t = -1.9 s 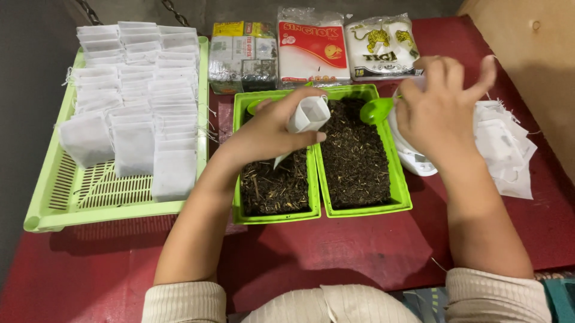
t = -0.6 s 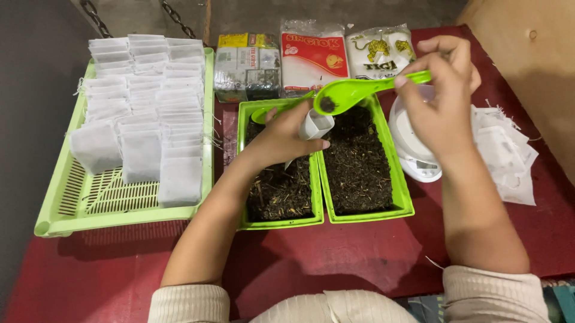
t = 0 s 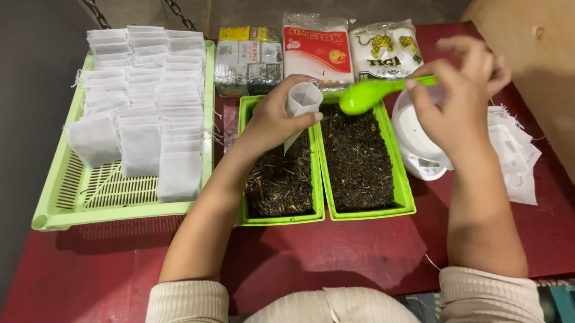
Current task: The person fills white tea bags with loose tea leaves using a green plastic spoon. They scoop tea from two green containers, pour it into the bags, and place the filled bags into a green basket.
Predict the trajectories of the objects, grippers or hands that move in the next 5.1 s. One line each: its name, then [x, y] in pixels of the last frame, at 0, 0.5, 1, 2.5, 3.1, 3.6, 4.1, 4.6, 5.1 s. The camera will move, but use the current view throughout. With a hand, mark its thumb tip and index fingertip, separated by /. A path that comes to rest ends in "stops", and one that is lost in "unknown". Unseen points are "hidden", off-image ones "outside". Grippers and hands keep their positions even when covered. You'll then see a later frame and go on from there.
green plastic spoon: [382, 88] [369, 99] [353, 110] [372, 117] [368, 96] [380, 78] [365, 114] [361, 105] [378, 110]
white tea bag: [302, 106] [302, 106] [306, 109] [310, 112] [314, 124] [303, 109] [297, 105] [299, 107] [319, 131]
left hand: [320, 118]/[313, 89] [319, 119]/[313, 89] [322, 121]/[317, 92] [323, 130]/[322, 92] [329, 138]/[319, 95] [319, 126]/[314, 90] [315, 114]/[307, 72] [318, 117]/[310, 75] [324, 127]/[339, 88]
right hand: [409, 85]/[415, 82] [389, 92]/[394, 87] [369, 108]/[370, 101] [396, 107]/[395, 104] [403, 88]/[406, 89] [419, 80]/[426, 85] [388, 105]/[393, 101] [386, 97]/[394, 96] [330, 144]/[327, 131]

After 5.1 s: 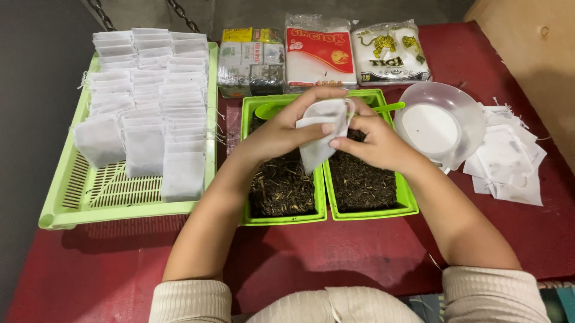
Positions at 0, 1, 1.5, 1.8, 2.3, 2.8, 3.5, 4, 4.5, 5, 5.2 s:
white tea bag: [322, 130] [338, 126] [338, 121] [344, 122] [347, 122] [345, 118] [342, 120] [343, 106] [343, 108] stops
left hand: [327, 126]/[342, 87] [321, 141]/[326, 124] [320, 135]/[325, 113] [322, 135]/[328, 117] [325, 130]/[326, 125] [329, 129]/[317, 128] [323, 118]/[317, 118] [328, 124]/[314, 122] [330, 136]/[323, 125] [330, 130]/[326, 120] [328, 128]/[324, 118]
right hand: [333, 143]/[330, 131] [331, 147]/[332, 117] [330, 139]/[330, 113] [337, 139]/[338, 114] [333, 134]/[337, 110] [334, 129]/[335, 108] [338, 126]/[341, 107] [337, 127]/[336, 106] [337, 127]/[339, 105] [336, 132]/[334, 110] [337, 128]/[333, 108]

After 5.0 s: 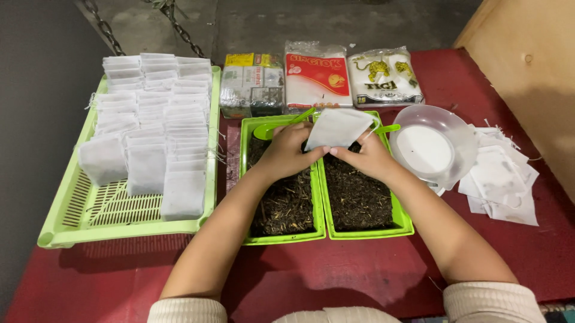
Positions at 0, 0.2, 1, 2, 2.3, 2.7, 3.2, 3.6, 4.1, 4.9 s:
white tea bag: [338, 129] [336, 133] [339, 132] [414, 82] [432, 106] [431, 125] [426, 137] stops
left hand: [327, 151]/[323, 141] [325, 149]/[321, 139] [326, 149]/[322, 143] [322, 183]/[321, 148] [323, 181]/[328, 150] [322, 182]/[326, 153] [324, 184]/[327, 155] [326, 187]/[325, 160] [326, 185]/[328, 146] [325, 187]/[328, 147]
right hand: [333, 152]/[330, 131] [333, 148]/[330, 129] [329, 150]/[326, 135] [422, 91]/[420, 76] [440, 113]/[455, 135] [440, 128]/[441, 138] [437, 138]/[448, 143] [468, 120]/[471, 112] [446, 130]/[448, 109] [446, 132]/[442, 115]

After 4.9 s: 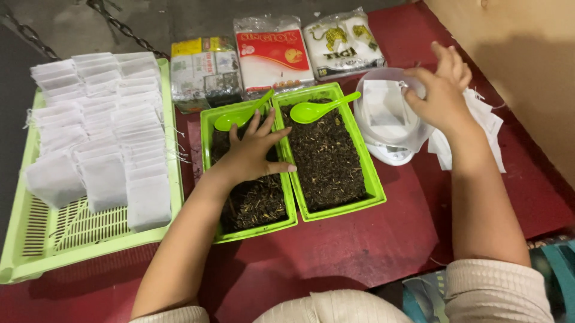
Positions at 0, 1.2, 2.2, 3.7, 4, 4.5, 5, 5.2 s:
white tea bag: [385, 103] [315, 123] [102, 173] [109, 190] [107, 188] [101, 189] stops
left hand: [293, 172]/[291, 129] [294, 159]/[286, 111] [85, 192]/[93, 186] [87, 207]/[81, 188] [79, 203]/[78, 183] [79, 199]/[68, 181] [164, 185]/[145, 155] [222, 172]/[208, 138]
right hand: [406, 94]/[401, 78] [327, 101]/[332, 97] [122, 156]/[136, 152] [118, 168]/[113, 155] [132, 221]/[117, 220] [136, 216]/[116, 216] [238, 156]/[229, 140] [302, 136]/[290, 116]

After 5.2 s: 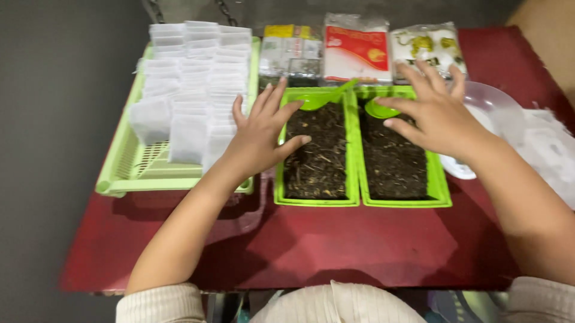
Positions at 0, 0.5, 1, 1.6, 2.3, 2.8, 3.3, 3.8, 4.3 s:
white tea bag: hidden [551, 159] [548, 160] [570, 131] [357, 105] [365, 122] [361, 128] [365, 137] [369, 125]
left hand: [307, 139]/[301, 106] [413, 169]/[424, 113] [379, 163]/[384, 110] [356, 154]/[362, 110] [361, 96]/[362, 98] [364, 113]/[379, 91] [360, 118]/[370, 116] [363, 118]/[365, 121] [356, 118]/[373, 117]
right hand: [388, 124]/[379, 104] [568, 135]/[551, 131] [541, 151]/[542, 139] outside [378, 108]/[377, 77] [377, 120]/[385, 120] [384, 123]/[391, 118] [385, 133]/[397, 127] [396, 111]/[400, 112]

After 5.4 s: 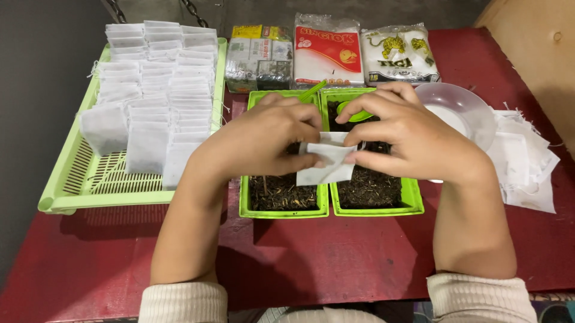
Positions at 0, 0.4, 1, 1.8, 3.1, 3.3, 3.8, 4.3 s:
white tea bag: [325, 160] [324, 150] [320, 149] [325, 148] [338, 127] [340, 124] [346, 129] [333, 114]
left hand: [322, 166]/[313, 155] [313, 149]/[321, 144] [314, 150]/[320, 146] [312, 148]/[314, 145] [319, 154]/[340, 82] [316, 139]/[324, 109] [308, 129]/[335, 101] [335, 156]/[335, 58]
right hand: [347, 159]/[349, 151] [339, 153]/[347, 147] [334, 149]/[339, 146] [341, 146]/[349, 144] [357, 133]/[359, 125] [359, 128]/[366, 124] [361, 126]/[370, 125] [343, 127]/[353, 123]

